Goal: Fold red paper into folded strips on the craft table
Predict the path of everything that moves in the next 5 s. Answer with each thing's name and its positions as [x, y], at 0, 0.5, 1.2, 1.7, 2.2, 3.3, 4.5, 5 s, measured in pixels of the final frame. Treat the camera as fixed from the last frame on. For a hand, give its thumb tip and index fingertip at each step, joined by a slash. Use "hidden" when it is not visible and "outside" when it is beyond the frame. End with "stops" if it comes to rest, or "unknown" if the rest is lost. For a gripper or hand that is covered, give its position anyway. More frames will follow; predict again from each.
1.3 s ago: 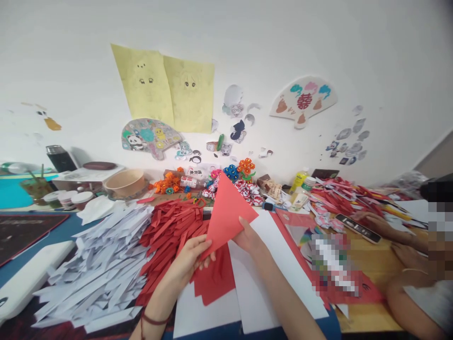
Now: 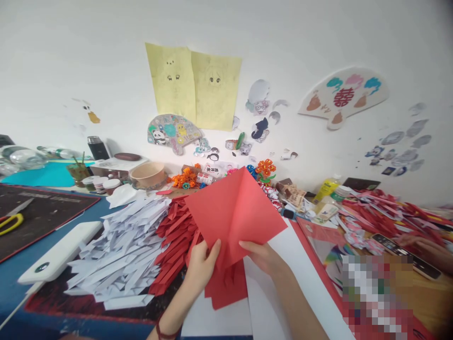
red square paper sheet: [236, 214] [231, 217] [298, 201] [300, 212] [296, 215] [282, 221] [281, 220] [275, 222]
folded red paper strip: [229, 280] [229, 280] [229, 280] [229, 280] [229, 280] [219, 240] hidden hidden
left hand: [221, 240]/[225, 244] [217, 236]/[218, 231] [236, 232]/[241, 223] [236, 276]/[237, 258] [194, 219]/[195, 212] [220, 250]/[214, 241] [180, 202]/[180, 200] [175, 196]/[181, 192]
right hand: [243, 240]/[237, 221] [246, 231]/[241, 215] [295, 219]/[304, 207] [306, 233]/[317, 232] [303, 233]/[311, 235] [295, 234]/[301, 233] [295, 235]/[299, 235] [291, 235]/[295, 232]

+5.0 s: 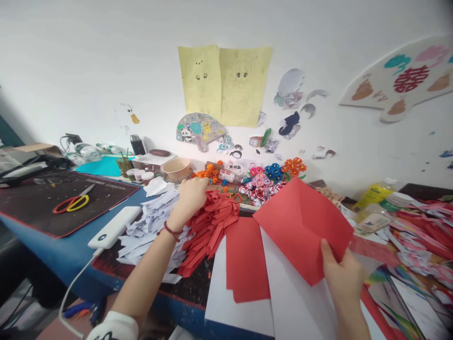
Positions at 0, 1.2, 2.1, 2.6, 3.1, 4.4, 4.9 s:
red square paper sheet: [303, 227] hidden [275, 273] [280, 269] [279, 271] [272, 244] [277, 246]
left hand: [201, 190]/[206, 187] [212, 216]/[216, 208] [243, 276]/[256, 281] [260, 276]/[275, 265] [269, 293]/[287, 278] [275, 260]/[284, 255] [274, 261]/[289, 255]

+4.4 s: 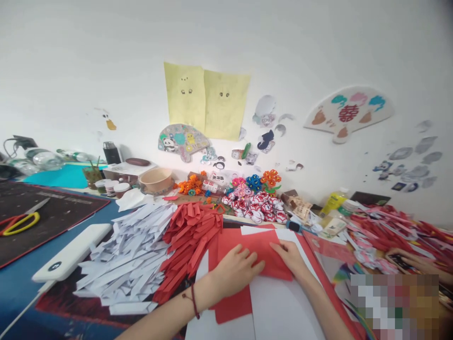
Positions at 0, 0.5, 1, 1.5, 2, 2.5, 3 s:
left hand: [256, 270]/[264, 263] [255, 270]/[268, 263] [253, 272]/[268, 264] [248, 266]/[259, 257] [244, 265]/[246, 250] [242, 265]/[243, 254] [239, 266]/[243, 258]
right hand: [271, 240]/[275, 251] [280, 243]/[279, 239] [281, 246]/[278, 237] [271, 249]/[266, 235] [260, 274]/[254, 259] [264, 276]/[256, 265] [262, 276]/[254, 263]

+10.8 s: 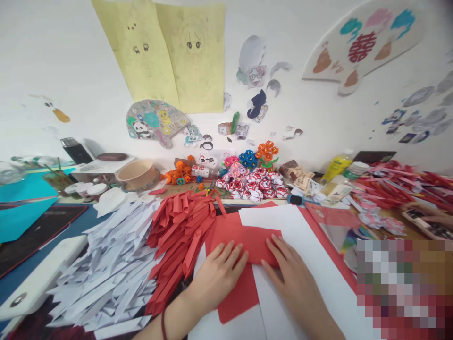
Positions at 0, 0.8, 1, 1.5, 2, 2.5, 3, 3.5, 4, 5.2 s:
left hand: [238, 269]/[249, 254] [239, 282]/[252, 266] [221, 277]/[235, 262] [220, 274]/[230, 256] [237, 261]/[243, 253] [234, 259]/[239, 251] [235, 257]/[241, 249] [233, 258]/[241, 248] [242, 269]/[241, 248] [242, 253]/[241, 254]
right hand: [265, 262]/[268, 241] [270, 261]/[268, 244] [270, 261]/[268, 244] [271, 257]/[267, 245] [268, 255]/[268, 253] [244, 265]/[256, 266] [251, 270]/[265, 274] [273, 274]/[295, 283] [295, 276]/[304, 285] [253, 253]/[249, 254]

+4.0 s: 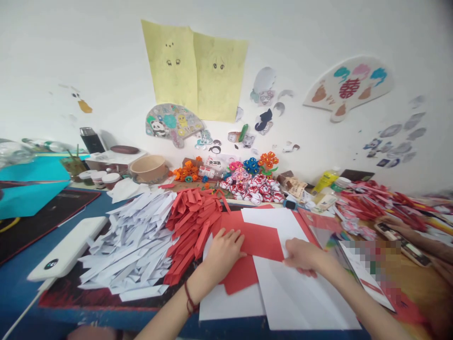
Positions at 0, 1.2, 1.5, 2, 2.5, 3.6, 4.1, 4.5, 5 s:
red square paper sheet: [253, 240] [253, 232] [254, 235] [252, 238] [252, 234] [254, 235] [258, 236] [260, 237] [264, 235]
left hand: [245, 254]/[244, 238] [247, 239]/[246, 240] [249, 242]/[245, 244] [243, 236]/[241, 240] [231, 227]/[236, 232] [253, 248]/[255, 242] [256, 249]/[255, 246] stops
right hand: [288, 263]/[294, 270] [257, 239]/[253, 240] [257, 244]/[257, 252] [268, 250]/[265, 257] [303, 258]/[299, 259] [267, 247]/[256, 242] [273, 247]/[260, 242] [281, 245]/[267, 240] [293, 243]/[279, 236]

